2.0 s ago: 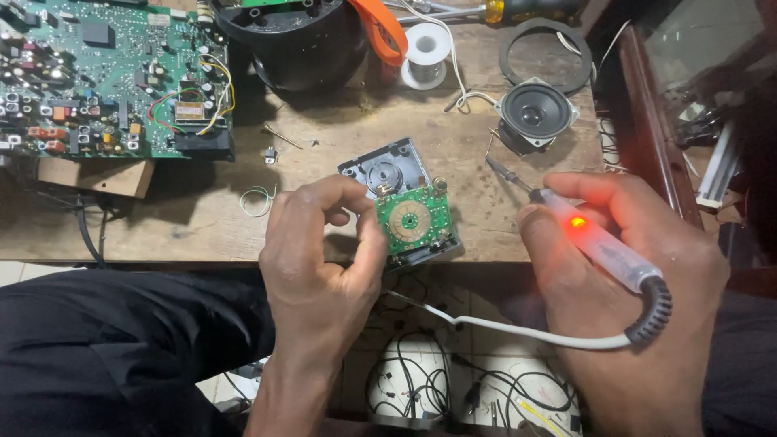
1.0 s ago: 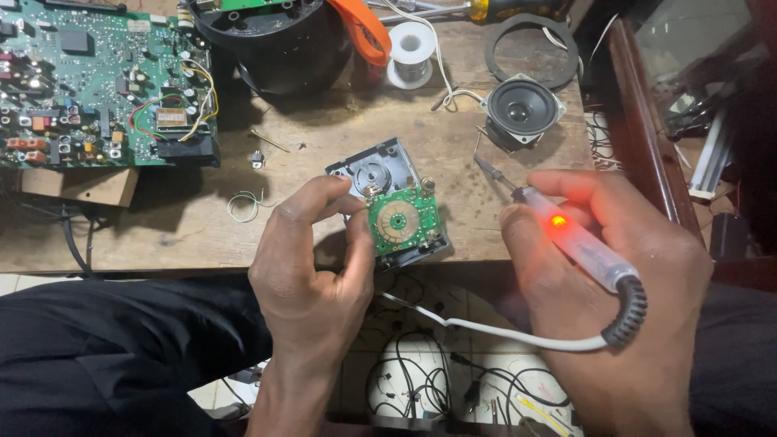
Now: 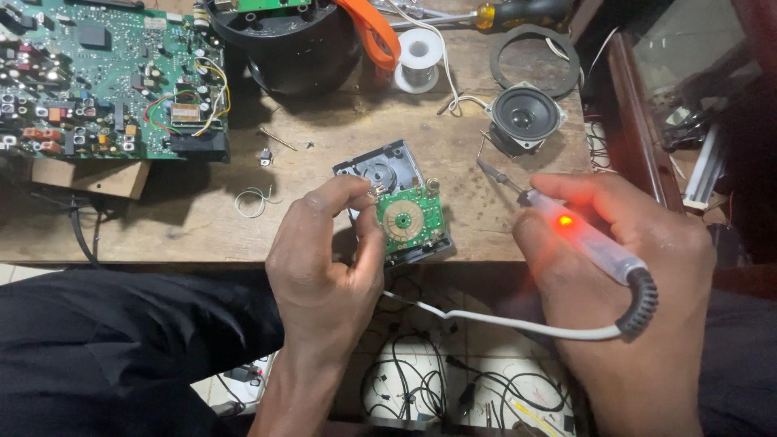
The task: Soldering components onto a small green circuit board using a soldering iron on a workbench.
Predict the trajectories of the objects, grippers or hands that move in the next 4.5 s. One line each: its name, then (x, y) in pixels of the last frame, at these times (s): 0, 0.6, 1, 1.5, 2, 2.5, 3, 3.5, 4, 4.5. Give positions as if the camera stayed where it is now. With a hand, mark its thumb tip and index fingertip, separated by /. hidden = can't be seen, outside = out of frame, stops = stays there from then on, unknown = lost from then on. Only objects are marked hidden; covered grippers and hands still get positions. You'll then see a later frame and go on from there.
soldering iron with red light: (572, 227) (574, 227) (585, 226) (580, 227) (587, 228) stops
left hand: (359, 209)/(364, 186) (360, 207)/(365, 188) (358, 208)/(362, 185) (359, 207)/(363, 186) (358, 208)/(362, 187) (358, 208)/(362, 190) (358, 207)/(362, 189) (358, 213)/(372, 209) stops
right hand: (532, 220)/(528, 183) (531, 218)/(535, 187) (536, 214)/(547, 183) (528, 217)/(540, 186) (534, 212)/(539, 192) (533, 215)/(537, 190) (534, 213)/(545, 194) stops

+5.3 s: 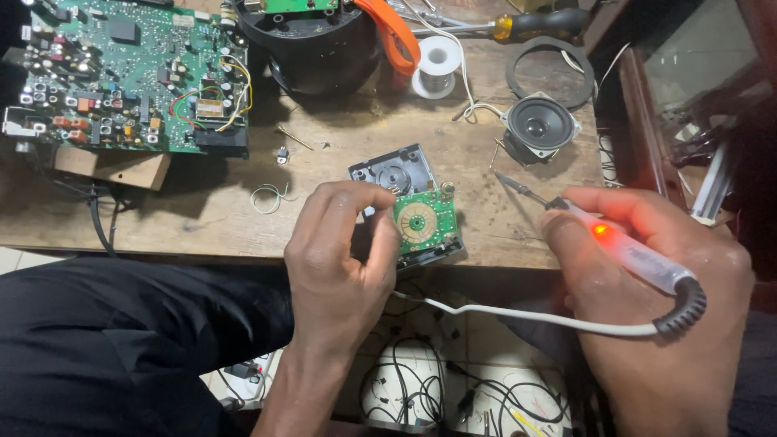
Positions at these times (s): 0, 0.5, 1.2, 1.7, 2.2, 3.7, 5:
soldering iron with red light: (606, 234) (611, 234) (611, 236) (618, 242) (611, 242) (601, 236) (602, 315)
right hand: (555, 218)/(561, 202) (550, 211)/(554, 199) (550, 207)/(553, 191) (553, 202)/(559, 182) (546, 199)/(553, 176) (542, 195)/(553, 164) (534, 261)/(541, 223)

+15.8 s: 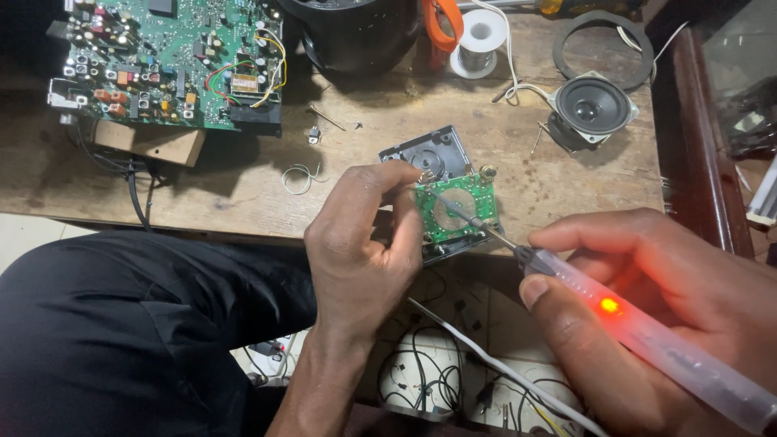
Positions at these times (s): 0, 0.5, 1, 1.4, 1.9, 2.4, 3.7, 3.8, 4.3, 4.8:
soldering iron with red light: hidden hidden (717, 321) (679, 238) (658, 231) (656, 230) (682, 240) (695, 252) (676, 307) (677, 229)

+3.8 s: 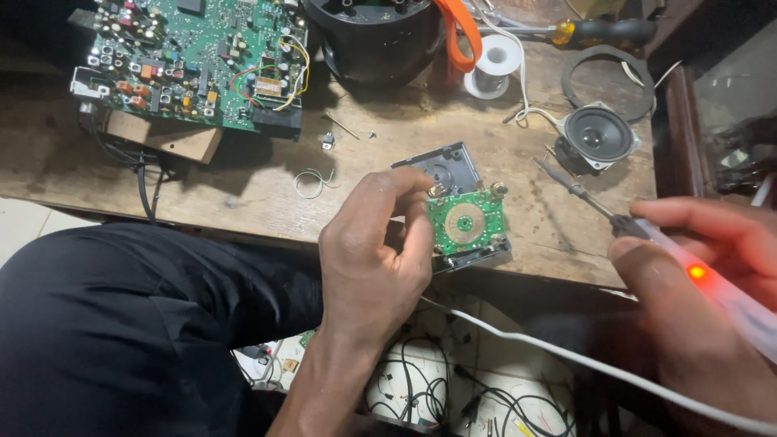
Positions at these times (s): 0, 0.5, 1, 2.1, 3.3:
soldering iron with red light: (701, 276) (683, 327) (684, 254) (659, 244) (667, 248)
right hand: (623, 239)/(642, 205) (609, 277)/(627, 232) (631, 220)/(638, 199) (609, 220)/(616, 195) (611, 218)/(617, 203)

